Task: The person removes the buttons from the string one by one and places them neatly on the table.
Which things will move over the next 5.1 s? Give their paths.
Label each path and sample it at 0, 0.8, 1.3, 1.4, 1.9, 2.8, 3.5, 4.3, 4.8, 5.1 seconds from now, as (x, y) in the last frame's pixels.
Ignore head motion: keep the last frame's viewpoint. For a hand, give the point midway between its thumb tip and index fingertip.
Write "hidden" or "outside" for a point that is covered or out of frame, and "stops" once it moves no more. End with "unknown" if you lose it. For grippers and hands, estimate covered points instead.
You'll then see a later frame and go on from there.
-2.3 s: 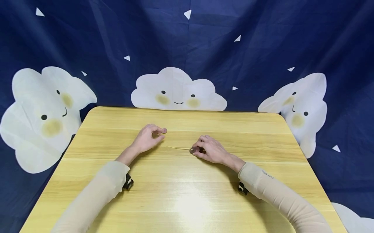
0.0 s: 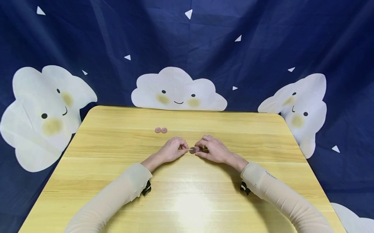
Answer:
dark brown button: (192, 151) (192, 151) (192, 151) (192, 151) (191, 150) (187, 149) (182, 147) (177, 146) (172, 145) (171, 145)
left hand: (187, 151) (191, 152) (192, 153) (192, 153) (191, 153) (187, 151) (181, 150) (177, 148) (172, 147) (170, 146)

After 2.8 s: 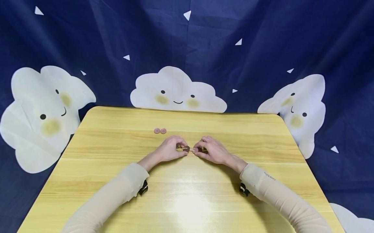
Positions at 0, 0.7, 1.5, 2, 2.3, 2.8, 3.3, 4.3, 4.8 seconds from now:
dark brown button: (186, 150) (181, 148) (176, 147) (172, 146) (170, 145) (167, 144) (165, 142) (157, 138) (151, 135)
yellow string: (190, 151) (187, 150) (185, 149) (183, 148) stops
left hand: (186, 152) (181, 150) (176, 148) (171, 147) (169, 147) (167, 146) (165, 145) (155, 140) (149, 136)

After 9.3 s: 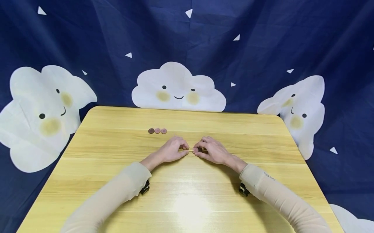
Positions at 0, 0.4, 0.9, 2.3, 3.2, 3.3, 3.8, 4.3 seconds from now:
pink button: hidden hidden (196, 151) (196, 150) (194, 149) (193, 149) (189, 149) (185, 147)
right hand: (194, 153) (194, 153) (197, 153) (204, 152) stops

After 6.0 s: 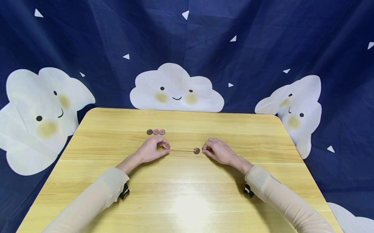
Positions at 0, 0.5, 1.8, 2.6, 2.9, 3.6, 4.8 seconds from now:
pink button: (167, 146) (164, 147) (155, 146) (145, 136) (143, 133) stops
left hand: (168, 150) (164, 150) (155, 149) (144, 137) (142, 134) stops

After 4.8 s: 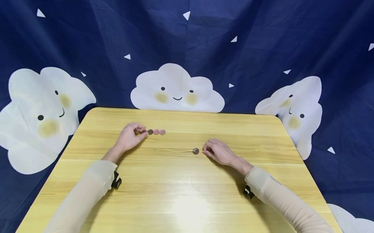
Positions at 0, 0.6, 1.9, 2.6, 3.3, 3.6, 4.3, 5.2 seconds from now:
dark brown button: (196, 151) (196, 151) (196, 151) (195, 151) (196, 151) (195, 151) (190, 150) (185, 150)
yellow string: (182, 151) (182, 152) (188, 152) (190, 152) (190, 152) (199, 152) (196, 152) (195, 152)
left hand: (144, 132) (160, 138) (192, 152) (196, 153) (196, 154) (195, 154) (190, 153) (185, 153)

